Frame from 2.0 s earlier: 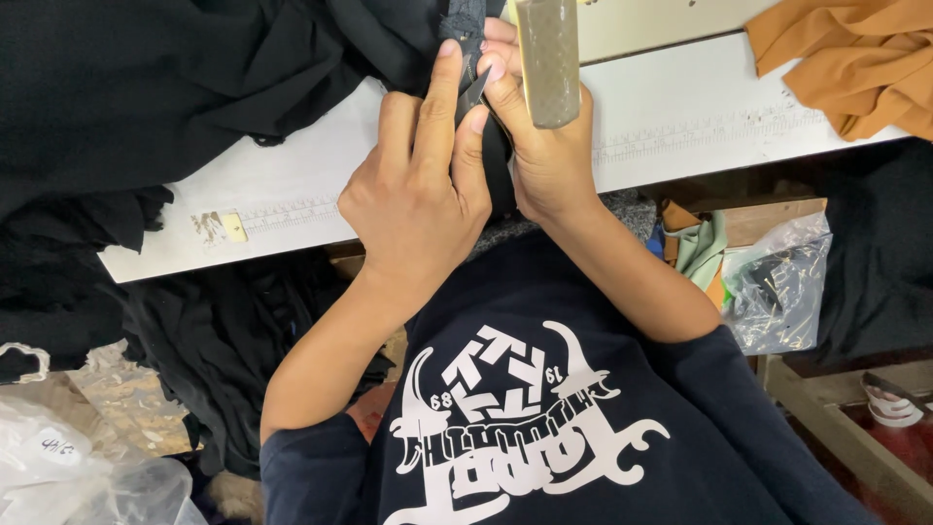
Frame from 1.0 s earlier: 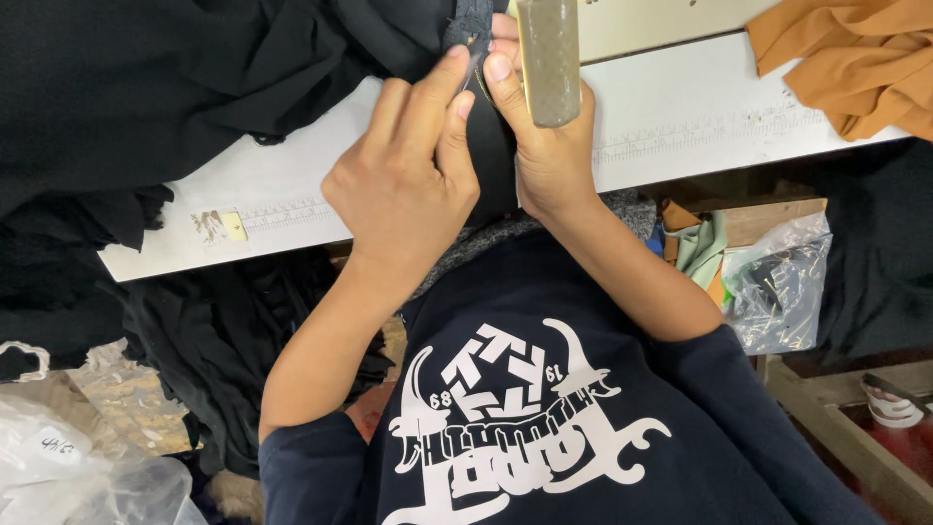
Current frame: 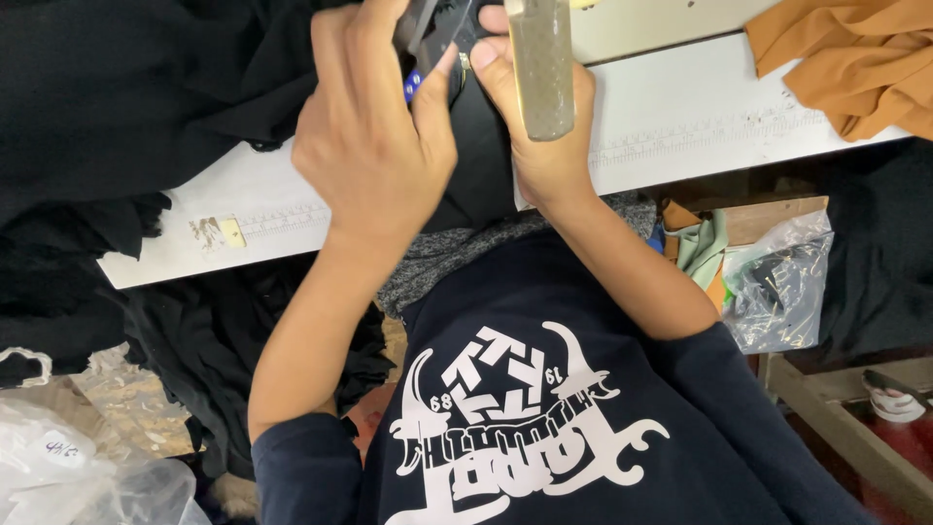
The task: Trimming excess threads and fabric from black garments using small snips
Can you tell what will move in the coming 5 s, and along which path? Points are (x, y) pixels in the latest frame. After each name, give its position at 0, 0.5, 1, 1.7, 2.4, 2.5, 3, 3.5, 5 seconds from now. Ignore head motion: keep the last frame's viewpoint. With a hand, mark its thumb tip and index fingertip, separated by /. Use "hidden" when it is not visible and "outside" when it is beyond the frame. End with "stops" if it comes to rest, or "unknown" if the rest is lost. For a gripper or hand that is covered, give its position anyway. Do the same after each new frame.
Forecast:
blue-handled thread snips: (420, 61) (464, 96) (462, 91) (451, 84) (433, 103) (435, 103) (451, 81) (419, 93) (454, 82)
black garment with zipper: (474, 117) (414, 46) (412, 47) (418, 47) (420, 43) (420, 43) (419, 44) (474, 111) (404, 44)
left hand: (414, 55)/outside (466, 106)/(441, 44) (458, 105)/(438, 44) (446, 88)/(447, 44) (452, 90)/(453, 49) (451, 91)/(452, 48) (447, 85)/(447, 40) (453, 84)/(433, 34) (457, 92)/(434, 36)

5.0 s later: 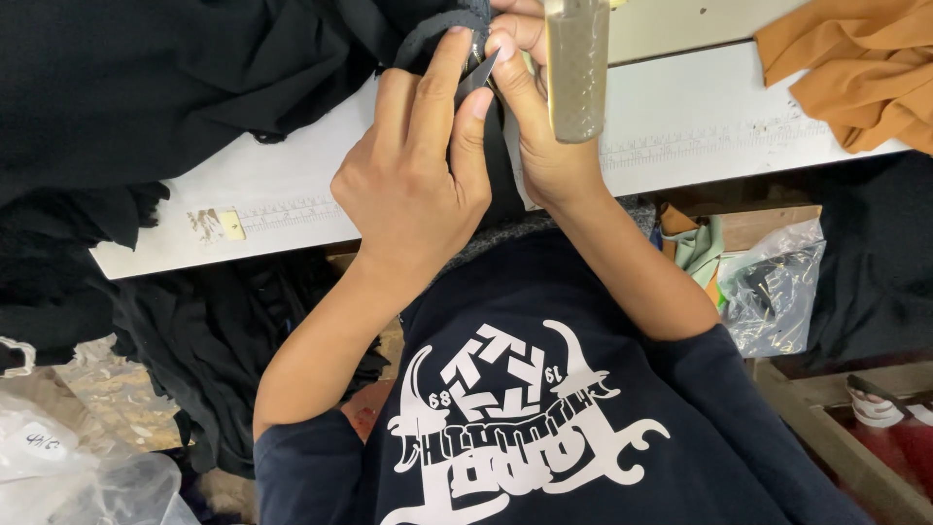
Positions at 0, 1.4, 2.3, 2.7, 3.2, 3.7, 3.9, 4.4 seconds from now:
blue-handled thread snips: (472, 82) (438, 36) (469, 72) (469, 70) (446, 80) (425, 90) (433, 73) (469, 62)
black garment with zipper: (423, 41) (471, 112) (422, 31) (420, 31) (487, 111) (489, 109) (487, 106) (484, 116)
left hand: (476, 92)/(454, 34) (425, 42)/(427, 22) (472, 80)/(455, 22) (478, 77)/(455, 18) (460, 66)/(468, 34) (460, 59)/(466, 29) (463, 63)/(457, 28) (420, 70)/(461, 22)

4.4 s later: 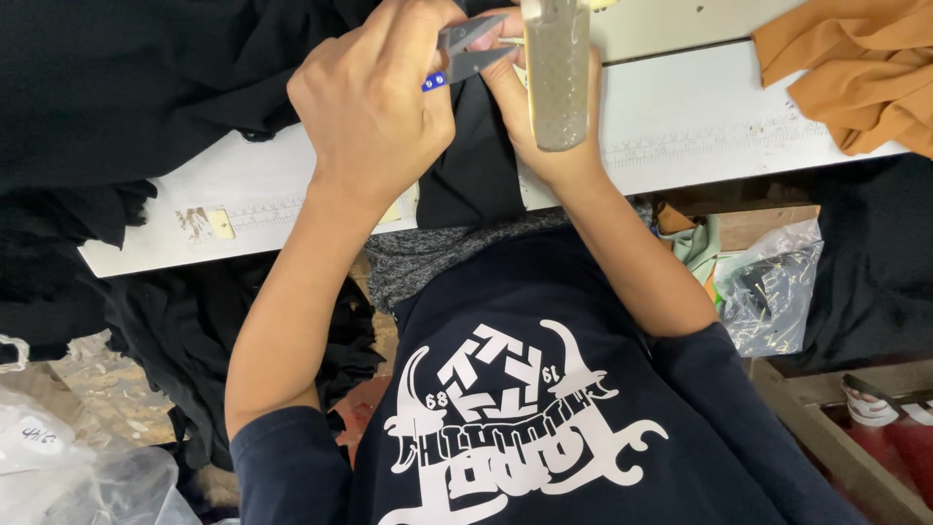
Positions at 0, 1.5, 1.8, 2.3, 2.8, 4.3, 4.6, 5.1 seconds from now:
blue-handled thread snips: (459, 61) (467, 60) (460, 48) (421, 50) (459, 90) (450, 76) (412, 60) (534, 92)
black garment with zipper: (475, 117) (415, 33) (411, 29) (466, 118) (401, 55) (461, 139) (456, 136) (386, 73)
left hand: (410, 70)/(451, 20) (467, 82)/(445, 31) (442, 73)/(444, 33) (434, 47)/(427, 36) (455, 103)/(432, 46) (418, 72)/(416, 58) (416, 64)/(418, 73) (704, 120)/(718, 97)
right hand: (482, 39)/(474, 40) (483, 40)/(472, 30) (484, 41)/(476, 38) (472, 47)/(461, 45) (474, 45)/(464, 46) (464, 64)/(458, 30) (460, 67)/(448, 48) (434, 91)/(451, 63)

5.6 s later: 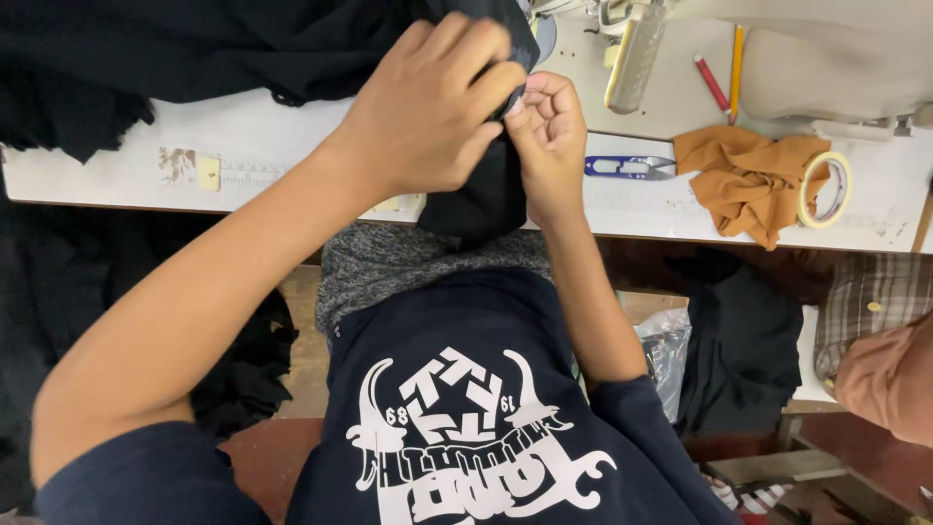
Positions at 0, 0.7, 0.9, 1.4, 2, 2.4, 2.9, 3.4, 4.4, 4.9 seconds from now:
black garment with zipper: (488, 160) (433, 63) (435, 71) (437, 57) (435, 49) (436, 53) (464, 54) (478, 150) (452, 117) (379, 125)
left hand: (506, 123)/(503, 87) (472, 131)/(453, 146) (474, 136)/(474, 114) (479, 104)/(471, 106) (464, 95)/(461, 93) (462, 110)/(463, 114) (455, 83)/(466, 85) (488, 88)/(479, 104) (463, 212)/(452, 184) unknown
right hand: (516, 103)/(523, 88) (501, 100)/(507, 69) (503, 99)/(499, 77) (505, 95)/(503, 90) (500, 70)/(505, 100) (490, 72)/(488, 93) (462, 123)/(485, 93) (516, 106)/(496, 90) (533, 61)/(521, 82) (477, 129)/(485, 114)

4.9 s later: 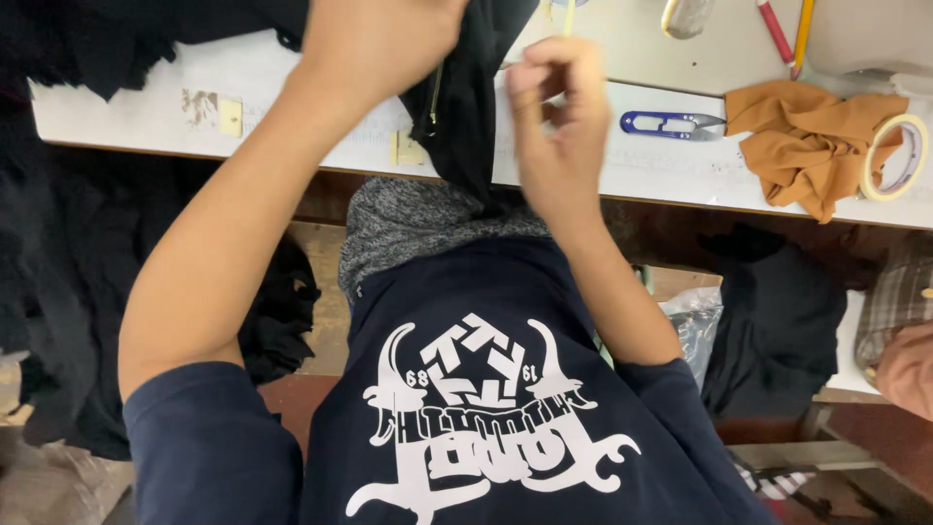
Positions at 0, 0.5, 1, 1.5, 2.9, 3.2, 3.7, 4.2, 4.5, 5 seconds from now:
black garment with zipper: (396, 66) (266, 70) (494, 97) outside outside outside outside outside outside (370, 11)
right hand: (503, 69)/(511, 53) (368, 66)/(375, 14) (570, 73)/(577, 62) (539, 83)/(572, 50) (552, 46)/(543, 50) (538, 34)/(539, 31) (545, 28)/(539, 31) (534, 30)/(525, 39) (534, 34)/(524, 47) (535, 40)/(523, 38)

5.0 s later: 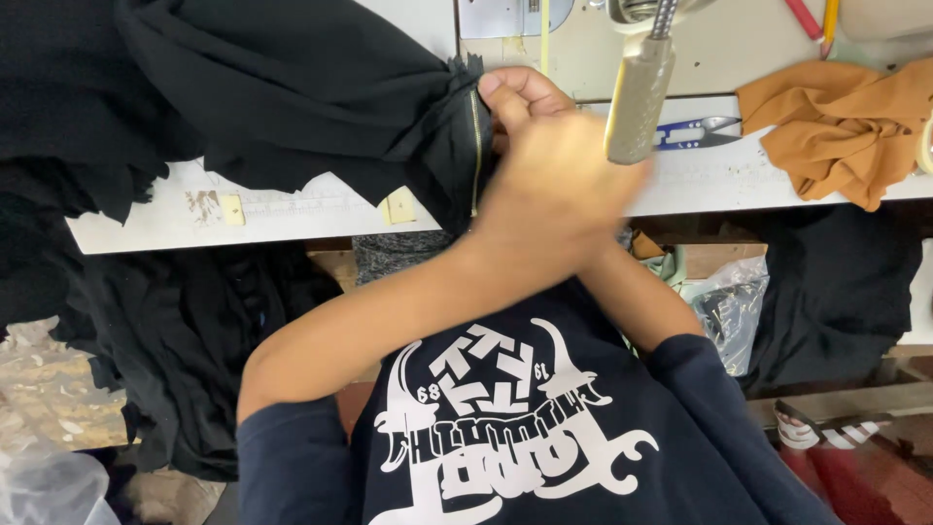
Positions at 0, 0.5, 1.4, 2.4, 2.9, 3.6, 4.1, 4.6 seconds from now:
blue-handled thread snips: (692, 134) (743, 145) (491, 119) (484, 110) (480, 113) (472, 131) (486, 127) (492, 143)
left hand: (614, 161)/(625, 136) (664, 183)/(701, 140) (494, 146)/(473, 86) (479, 131)/(483, 86) (442, 120)/(473, 89) (488, 141)/(453, 80) (488, 154)/(471, 97) (508, 173)/(486, 107)
right hand: (501, 86)/(489, 84) (497, 88)/(485, 91) (502, 89)/(490, 88) (505, 93)/(490, 109) (503, 98)/(495, 99) (501, 90)/(488, 97) (505, 99)/(489, 104) (501, 105)/(494, 109)

